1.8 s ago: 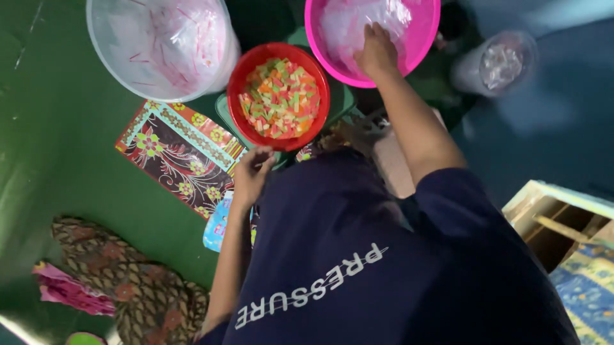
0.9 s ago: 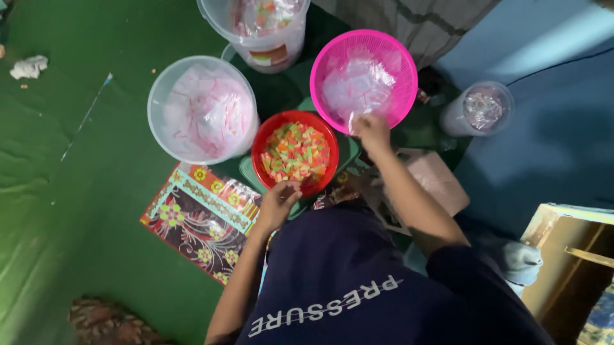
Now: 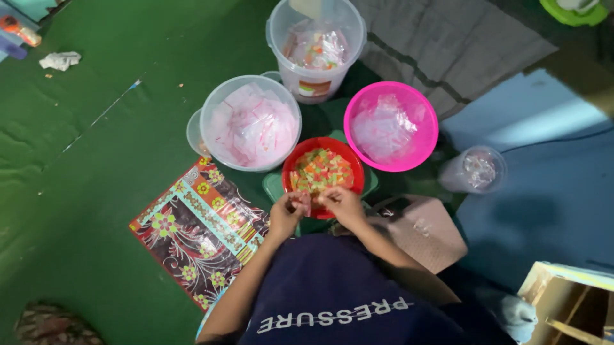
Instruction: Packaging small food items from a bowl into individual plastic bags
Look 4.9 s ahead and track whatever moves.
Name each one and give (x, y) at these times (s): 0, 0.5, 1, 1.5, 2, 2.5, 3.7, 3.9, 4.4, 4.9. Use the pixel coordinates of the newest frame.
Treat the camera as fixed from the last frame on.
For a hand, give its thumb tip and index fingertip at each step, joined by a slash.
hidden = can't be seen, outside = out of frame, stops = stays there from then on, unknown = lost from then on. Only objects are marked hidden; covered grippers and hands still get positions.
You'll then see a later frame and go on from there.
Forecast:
small clear zip bag: (307, 203) (307, 204) (319, 206) (322, 207) (311, 217) (305, 223) (333, 190) (329, 192) stops
left hand: (306, 206)/(302, 194) (312, 210)/(303, 198) (321, 208)/(311, 200) (323, 220)/(324, 209) (308, 222)/(307, 215) (301, 227)/(299, 224) (326, 190)/(322, 184) (324, 190)/(321, 184) (328, 191)/(323, 183) (326, 193)/(318, 175)
right hand: (319, 198)/(324, 195) (313, 204)/(311, 205) (327, 201)/(327, 205) (331, 207)/(334, 207) (323, 201)/(323, 193) (342, 166)/(338, 168) (352, 176)/(344, 173) (344, 179)/(334, 175) (341, 181)/(329, 175) (332, 191)/(331, 185)

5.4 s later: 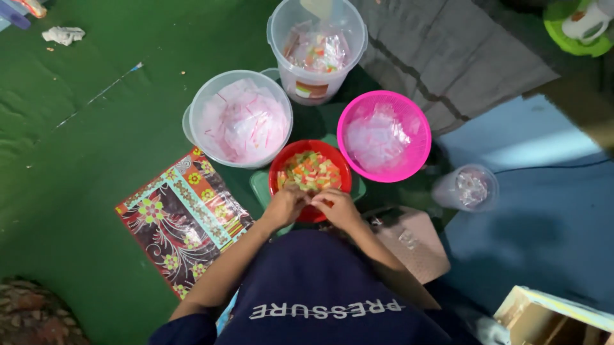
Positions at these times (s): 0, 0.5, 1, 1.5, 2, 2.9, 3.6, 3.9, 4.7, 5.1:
small clear zip bag: (310, 199) (315, 119) hidden hidden hidden hidden hidden hidden hidden hidden
small clear zip bag: hidden hidden hidden hidden hidden (289, 208) (267, 210) (268, 212) (287, 216) (289, 230)
left hand: (309, 203)/(308, 202) (306, 115)/(306, 117) (329, 197)/(328, 196) (310, 228)/(311, 226) (298, 224)/(299, 224) (288, 211)/(288, 210) (267, 210)/(269, 209) (272, 218)/(271, 215) (281, 220)/(286, 215) (285, 235)/(284, 232)
right hand: (313, 202)/(314, 199) (350, 195)/(351, 191) (380, 197)/(381, 191) (370, 167)/(374, 163) (365, 160)/(382, 154) (293, 211)/(292, 208) (262, 208)/(270, 203) (267, 209)/(271, 206) (302, 204)/(301, 199) (288, 198)/(286, 176)

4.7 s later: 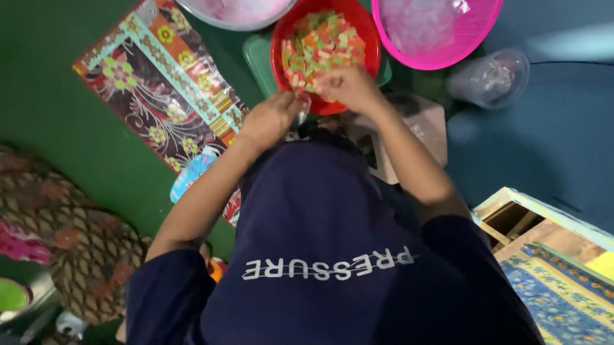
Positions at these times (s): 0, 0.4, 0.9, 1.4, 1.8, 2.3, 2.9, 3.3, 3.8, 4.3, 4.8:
small clear zip bag: (302, 105) (304, 123) (304, 103) (315, 89) (319, 88) (318, 84) (330, 89) (335, 75) outside hidden hidden
handful of colorful snack pieces: hidden hidden (330, 73) (343, 83) (334, 88) hidden hidden hidden hidden hidden hidden
left hand: (294, 111)/(301, 104) (298, 129)/(298, 126) (302, 108)/(297, 106) (301, 91)/(307, 89) (311, 93)/(311, 83) (312, 93)/(314, 71) (332, 93)/(331, 91) (336, 66)/(337, 66) outside (335, 125)/(335, 116) (312, 141)/(310, 133)
right hand: (321, 91)/(319, 84) (300, 78)/(300, 46) (327, 67)/(325, 63) (343, 77)/(340, 75) (330, 80)/(325, 74) (316, 99)/(324, 83) (333, 91)/(334, 86) (345, 87)/(358, 69) (397, 105)/(396, 101) (414, 39)/(420, 24) (417, 18)/(410, 21)

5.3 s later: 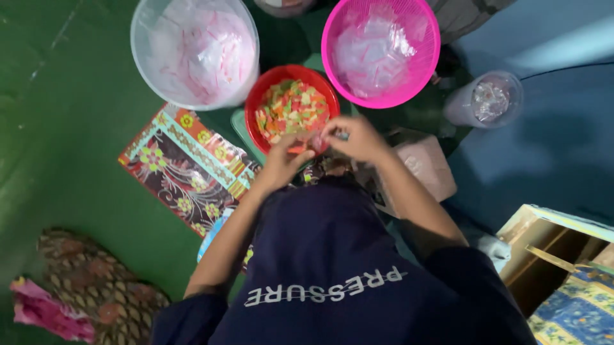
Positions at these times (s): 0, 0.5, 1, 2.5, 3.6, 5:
small clear zip bag: (319, 143) (298, 148) (293, 158) (243, 144) (276, 137) (293, 151)
left hand: (315, 151)/(310, 134) (294, 152)/(295, 148) (297, 166)/(294, 158) (245, 148)/(242, 140) (275, 139)/(267, 131) (293, 154)/(294, 154)
right hand: (326, 140)/(321, 132) (298, 148)/(304, 143) (298, 152)/(300, 149) (287, 127)/(285, 118) (284, 132)/(278, 123) (293, 154)/(296, 153)

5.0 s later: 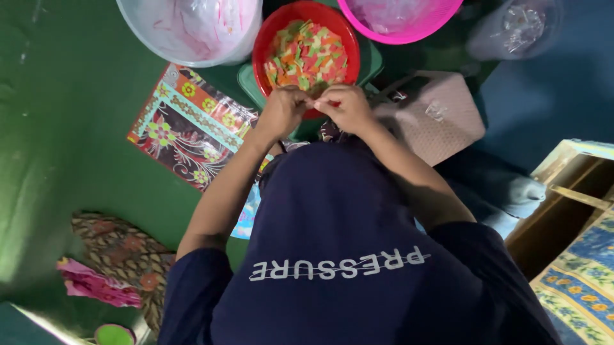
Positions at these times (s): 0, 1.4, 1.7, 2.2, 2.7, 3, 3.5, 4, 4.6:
small clear zip bag: hidden hidden hidden (343, 55) (310, 107) (312, 116) (310, 118) (282, 128) (276, 119)
left hand: (312, 104)/(313, 104) (308, 144)/(307, 138) (305, 143)/(304, 135) (311, 115)/(308, 97) (307, 112)/(308, 107) (318, 121)/(315, 118) (308, 134)/(311, 122) (281, 130)/(279, 134) (273, 124)/(274, 121)
right hand: (313, 104)/(316, 102) (377, 15)/(380, 7) outside/(384, 2) (353, 60)/(345, 38) (312, 109)/(322, 93) (312, 114)/(315, 109) (317, 116)/(315, 112) (304, 88)/(308, 54) (312, 67)/(311, 59)

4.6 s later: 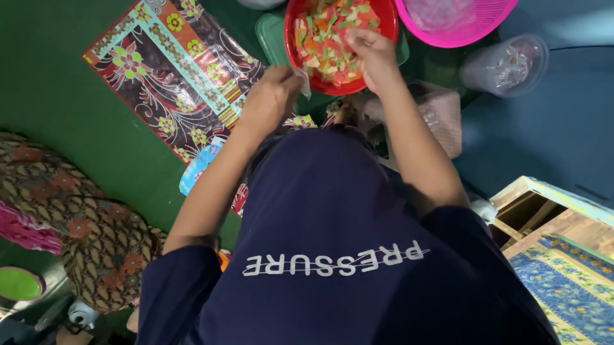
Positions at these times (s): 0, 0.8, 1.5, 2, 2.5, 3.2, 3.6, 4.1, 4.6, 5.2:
small clear zip bag: (303, 82) (333, 61) (338, 54) (339, 56) (342, 53) (356, 62) hidden hidden hidden hidden
left hand: (299, 87)/(300, 85) (329, 54)/(322, 51) (336, 49)/(329, 40) (339, 49)/(329, 39) (346, 49)/(338, 36) (355, 63)/(358, 61) outside (344, 107)/(346, 101) (323, 122)/(323, 116) (358, 93)/(358, 79)
right hand: (348, 40)/(347, 31) (362, 47)/(351, 40) (353, 41)/(342, 34) (348, 44)/(343, 28) (345, 61)/(349, 50) (362, 65)/(366, 57) (409, 78)/(413, 70) (439, 18)/(444, 6) outside (360, 82)/(361, 47)

